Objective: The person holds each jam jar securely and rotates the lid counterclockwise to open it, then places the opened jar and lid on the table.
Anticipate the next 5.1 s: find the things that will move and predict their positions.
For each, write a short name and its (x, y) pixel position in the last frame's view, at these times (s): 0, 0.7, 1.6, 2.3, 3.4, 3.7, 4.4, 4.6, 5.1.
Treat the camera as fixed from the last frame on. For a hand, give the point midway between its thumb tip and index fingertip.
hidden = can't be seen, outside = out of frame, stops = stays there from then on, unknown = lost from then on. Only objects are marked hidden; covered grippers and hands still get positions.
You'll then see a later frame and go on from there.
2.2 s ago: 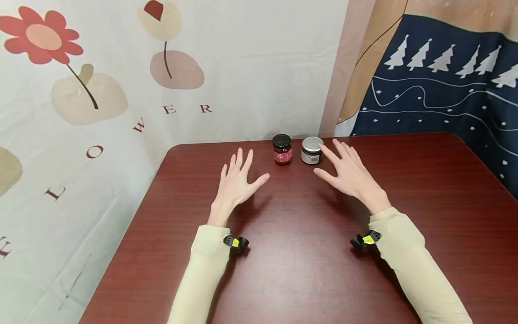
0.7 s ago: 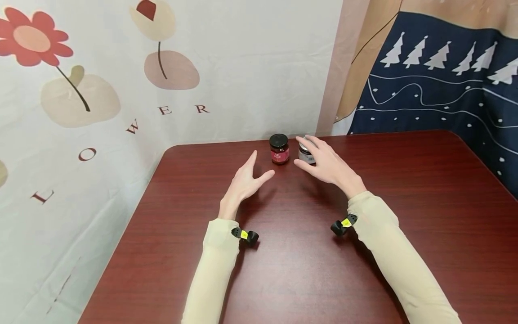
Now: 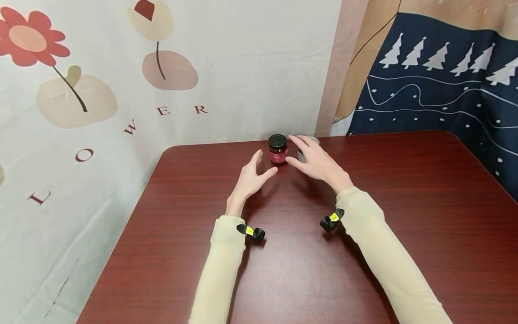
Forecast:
glass jam jar with red label: (278, 154) (278, 154) (277, 155) (276, 161) (278, 163) (280, 164) (284, 168) (284, 169) (288, 171)
black jar lid with white underside: (278, 140) (278, 140) (277, 143) (277, 150) (280, 153) (281, 154) (286, 159) (286, 160) (291, 161)
left hand: (261, 158) (265, 157) (268, 155) (274, 159) (276, 164) (277, 165) (282, 172) (283, 174) (287, 177)
right hand: (281, 148) (273, 145) (271, 145) (269, 150) (268, 155) (270, 156) (275, 162) (275, 163) (280, 164)

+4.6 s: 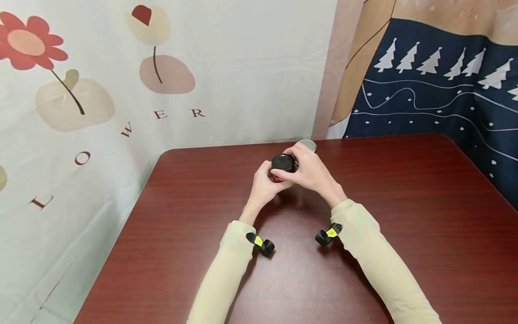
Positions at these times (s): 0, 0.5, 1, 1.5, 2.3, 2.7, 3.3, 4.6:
glass jam jar with red label: (281, 172) (285, 174) (290, 177) (295, 183) (297, 187) (299, 190) stops
black jar lid with white underside: (282, 162) (287, 164) (292, 168) (298, 174) (300, 177) (303, 181) stops
left hand: (280, 177) (283, 179) (290, 183) (296, 189) (297, 191) (301, 195) stops
right hand: (272, 166) (277, 167) (282, 172) (288, 178) stops

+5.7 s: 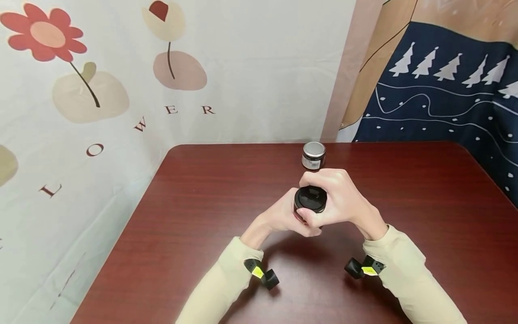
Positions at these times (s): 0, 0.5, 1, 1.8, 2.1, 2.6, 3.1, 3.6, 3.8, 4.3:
glass jam jar with red label: (308, 206) (306, 192) (309, 190) (310, 196) (310, 198) (307, 208) (303, 197) (295, 191) (292, 189) (284, 188)
black jar lid with white underside: (311, 199) (310, 184) (312, 182) (315, 188) (314, 191) (315, 197) (317, 184) (321, 176) (321, 178) (321, 183)
left hand: (311, 225) (312, 203) (311, 194) (316, 205) (315, 210) (311, 222) (309, 207) (301, 196) (297, 193) (289, 191)
right hand: (295, 201) (292, 188) (296, 183) (299, 191) (299, 194) (298, 199) (304, 185) (312, 177) (313, 180) (311, 185)

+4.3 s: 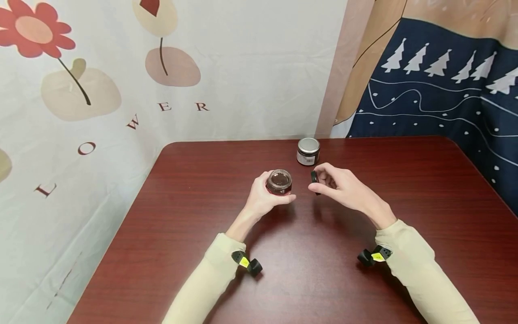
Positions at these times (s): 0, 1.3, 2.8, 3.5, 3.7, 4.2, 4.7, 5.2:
black jar lid with white underside: (315, 179) (311, 197) stops
glass jam jar with white label: (308, 156) (308, 156) (308, 156) (308, 156) (308, 156) (307, 155) (297, 161) (294, 166)
silver jar lid: (308, 145) (308, 145) (308, 145) (308, 145) (308, 145) (308, 144) (298, 150) (294, 156)
left hand: (283, 187) (276, 192) (270, 174) (260, 154) (260, 153) (265, 154) (275, 160) (278, 163)
right hand: (306, 181) (304, 198) (309, 189) (312, 155) (310, 152) (306, 149) (297, 150) (288, 155)

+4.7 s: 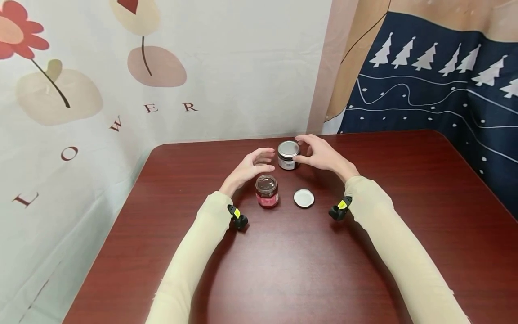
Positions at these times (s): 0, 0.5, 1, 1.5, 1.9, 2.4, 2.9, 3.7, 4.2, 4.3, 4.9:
glass jam jar with white label: (288, 159) (285, 165) (281, 169) (278, 167) (272, 159) (268, 149) (275, 156) (286, 185) (289, 201) (288, 205) (289, 216)
silver jar lid: (288, 148) (285, 154) (281, 159) (278, 157) (273, 149) (271, 139) (278, 146) (291, 176) (293, 195) (292, 198) (292, 211)
left hand: (267, 159) (270, 162) (273, 167) (271, 164) (266, 157) (267, 146) (278, 154) (289, 183) (293, 203) (294, 206) (296, 227)
right hand: (288, 149) (279, 154) (273, 160) (271, 159) (265, 152) (264, 143) (271, 148) (274, 178) (276, 195) (275, 198) (277, 212)

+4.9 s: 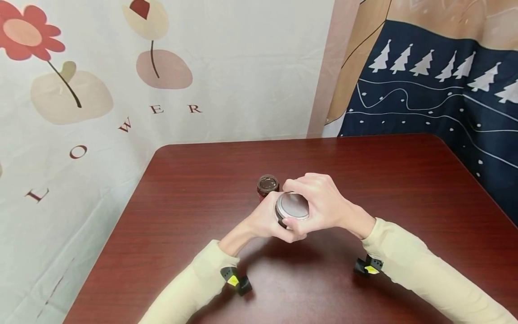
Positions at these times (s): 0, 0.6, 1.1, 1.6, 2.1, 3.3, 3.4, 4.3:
glass jam jar with white label: (290, 212) (292, 225) (293, 207) (293, 208) (293, 211) (275, 211) (274, 212) (271, 220)
silver jar lid: (293, 206) (296, 218) (297, 201) (298, 201) (300, 202) (315, 200) (314, 202) (308, 220)
left hand: (297, 223) (299, 233) (295, 210) (295, 212) (298, 215) (282, 216) (280, 217) (271, 220)
right hand: (279, 208) (279, 220) (282, 201) (283, 203) (285, 204) (304, 204) (304, 206) (302, 220)

